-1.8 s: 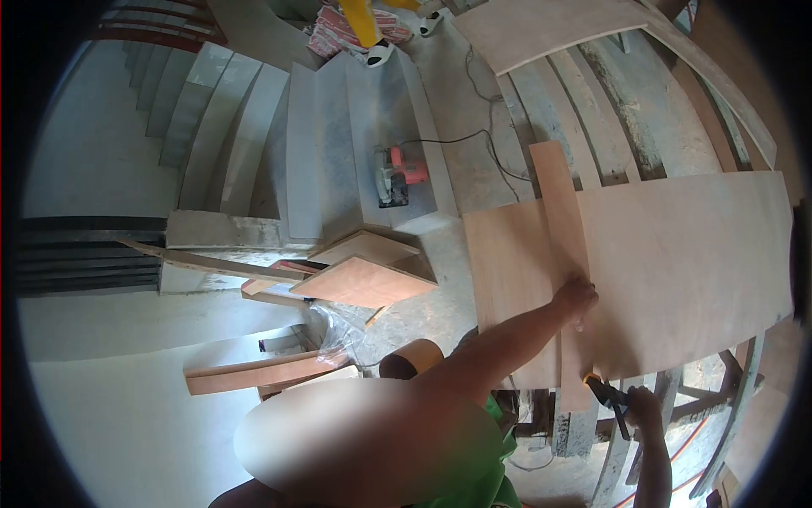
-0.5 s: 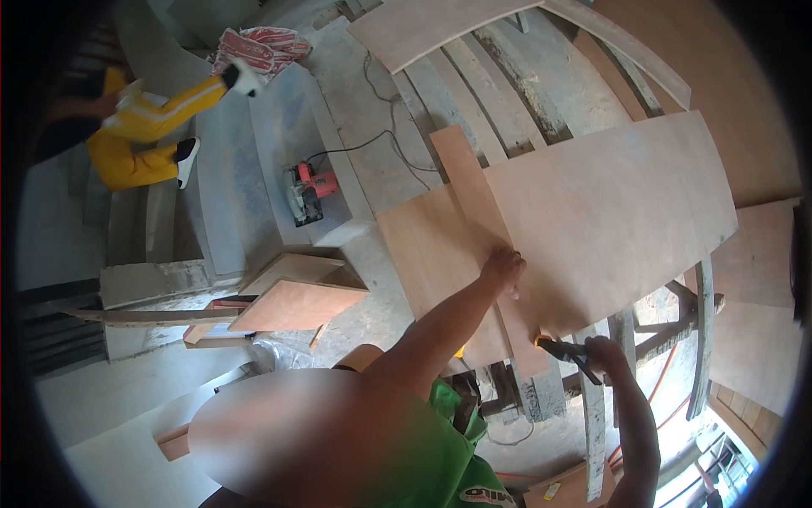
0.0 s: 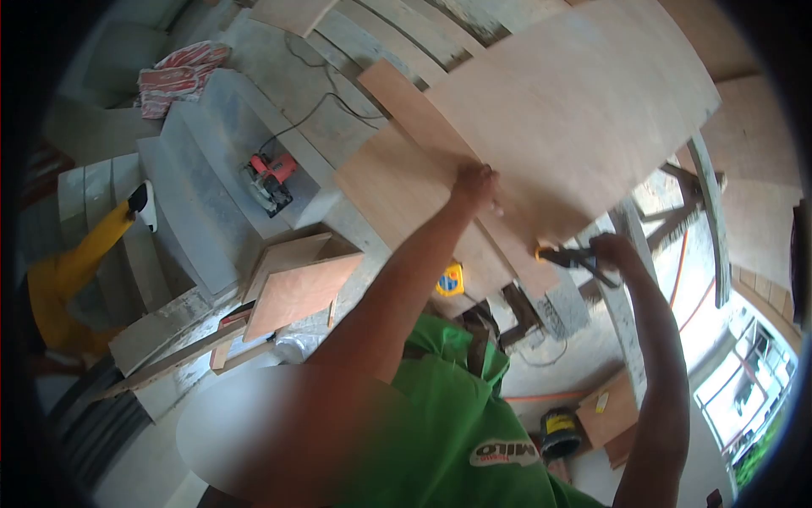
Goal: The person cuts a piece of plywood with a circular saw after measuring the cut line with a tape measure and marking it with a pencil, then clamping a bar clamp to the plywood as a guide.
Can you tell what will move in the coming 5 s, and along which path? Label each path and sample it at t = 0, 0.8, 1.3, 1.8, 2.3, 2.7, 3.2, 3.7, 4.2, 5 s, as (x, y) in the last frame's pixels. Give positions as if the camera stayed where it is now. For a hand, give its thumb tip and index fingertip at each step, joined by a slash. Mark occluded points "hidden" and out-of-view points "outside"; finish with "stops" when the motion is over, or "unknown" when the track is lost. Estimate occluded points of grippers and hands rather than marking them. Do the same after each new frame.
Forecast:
left hand: (499, 213)/(490, 182) (485, 226)/(475, 199) (381, 121)/(378, 115) (400, 122)/(397, 120) (398, 122)/(396, 126) (397, 122)/(395, 129) (395, 113)/(385, 130) (401, 112)/(394, 125) (391, 101)/(396, 120) (394, 101)/(400, 109)
right hand: (600, 263)/(596, 251) (598, 329)/(610, 323) (435, 394)/(433, 393) (346, 387)/(350, 386) (332, 365)/(337, 362) (341, 361)/(343, 358) (347, 362)/(348, 361) (357, 365)/(358, 364) stops

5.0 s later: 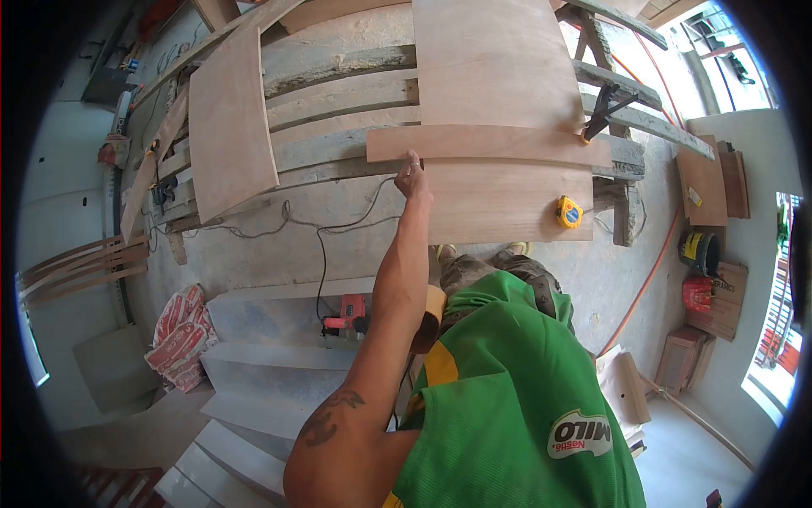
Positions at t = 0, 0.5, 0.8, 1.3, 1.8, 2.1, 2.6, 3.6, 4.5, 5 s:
black bar clamp with orange pads: (162, 188) (162, 188) (162, 188) (162, 188) (162, 188) (162, 188) (162, 188) (175, 120) (534, 246) (470, 204)
left hand: (411, 150)/(415, 155) (411, 150)/(414, 154) (411, 150)/(414, 155) (409, 149)/(417, 160) (364, 242)/(366, 246) (276, 245)/(280, 247) (172, 181)/(171, 193) (151, 161)/(162, 156) (407, 200)/(420, 219) (421, 84)/(418, 119)
right hand: (570, 348)/(568, 350) (569, 349)/(567, 350) (567, 349)/(566, 349) (560, 343)/(559, 343) (563, 287)/(560, 287) (539, 277)/(538, 279) (477, 259)/(484, 264) (275, 190)/(289, 206) (524, 277)/(506, 234) (447, 216)/(444, 197)

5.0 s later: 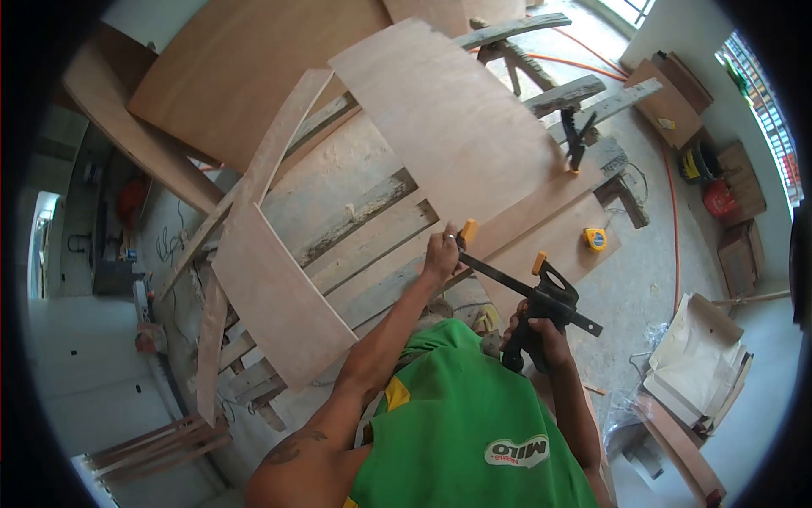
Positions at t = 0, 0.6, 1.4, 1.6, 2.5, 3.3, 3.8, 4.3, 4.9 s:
black bar clamp with orange pads: (538, 297) (459, 267) (449, 266) (446, 261) (440, 224) (440, 225) (440, 226) (439, 226) (438, 236)
left hand: (451, 220)/(463, 248) (415, 240)/(412, 239) (437, 235)/(438, 250) (440, 229)/(444, 244) (405, 211)/(405, 229) (401, 220)/(402, 231) (396, 232)/(403, 240) (394, 233)/(407, 234) (421, 246)/(428, 238)
right hand: (534, 321)/(522, 306) (438, 260)/(431, 263) (430, 239)/(423, 244) (426, 235)/(422, 239) (421, 213)/(433, 210) (427, 210)/(429, 215) (408, 203)/(419, 211) (409, 205)/(421, 214) (421, 207)/(422, 214)

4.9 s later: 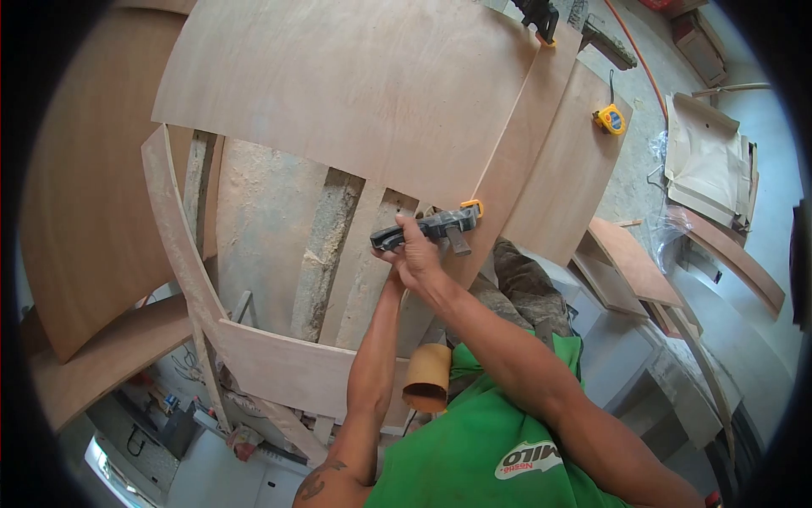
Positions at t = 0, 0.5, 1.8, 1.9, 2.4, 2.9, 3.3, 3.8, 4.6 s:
yellow tape measure: (610, 119) (610, 119) (610, 119) (610, 119) (610, 119) (610, 119) (610, 119) (610, 119) (494, 75)
left hand: (423, 247)/(422, 228) (415, 248)/(405, 227) (406, 247)/(403, 227) (407, 248)/(404, 230) (409, 240)/(406, 230) (410, 243)/(407, 235) (404, 234)/(405, 228) stops
right hand: (397, 216)/(402, 219) (411, 215)/(402, 225) (538, 266)/(542, 269) (550, 269)/(553, 274) (716, 404)/(680, 402) unknown

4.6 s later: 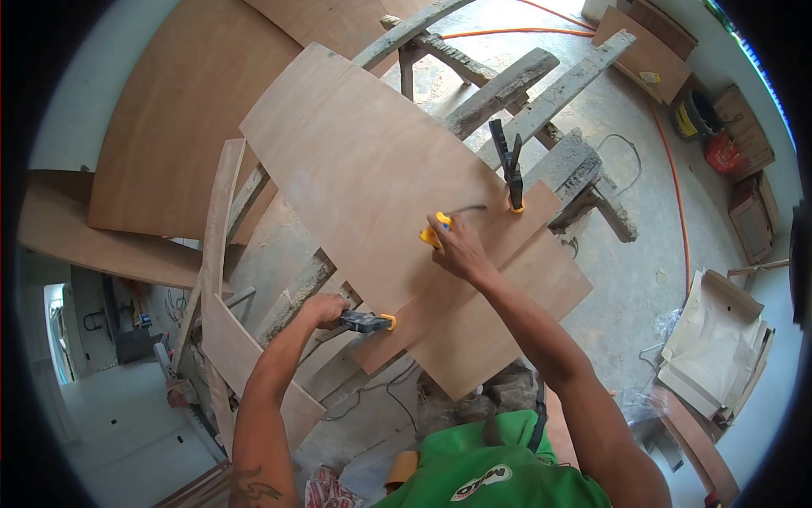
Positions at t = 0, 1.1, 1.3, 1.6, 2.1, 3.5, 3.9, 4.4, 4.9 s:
yellow tape measure: (436, 231) (427, 202) stops
red circular saw: (470, 450) (470, 450) (470, 450) (470, 450) (470, 450) (470, 450) (457, 448) (482, 457) (569, 483)
left hand: (338, 318)/(340, 311) (339, 318)/(342, 308) (341, 327)/(341, 314) (314, 322)/(318, 298) (466, 336)/(464, 300) (645, 393)/(644, 389) (619, 421)/(618, 417) (618, 445)/(616, 443) (596, 507)/(594, 505)
right hand: (437, 251)/(429, 215) (543, 421)/(553, 418) (516, 466)/(520, 468) (452, 496)/(447, 497) (514, 479)/(507, 480) (450, 444)/(447, 445) (452, 453)/(450, 449) (488, 460)/(483, 455) (583, 500)/(568, 492)

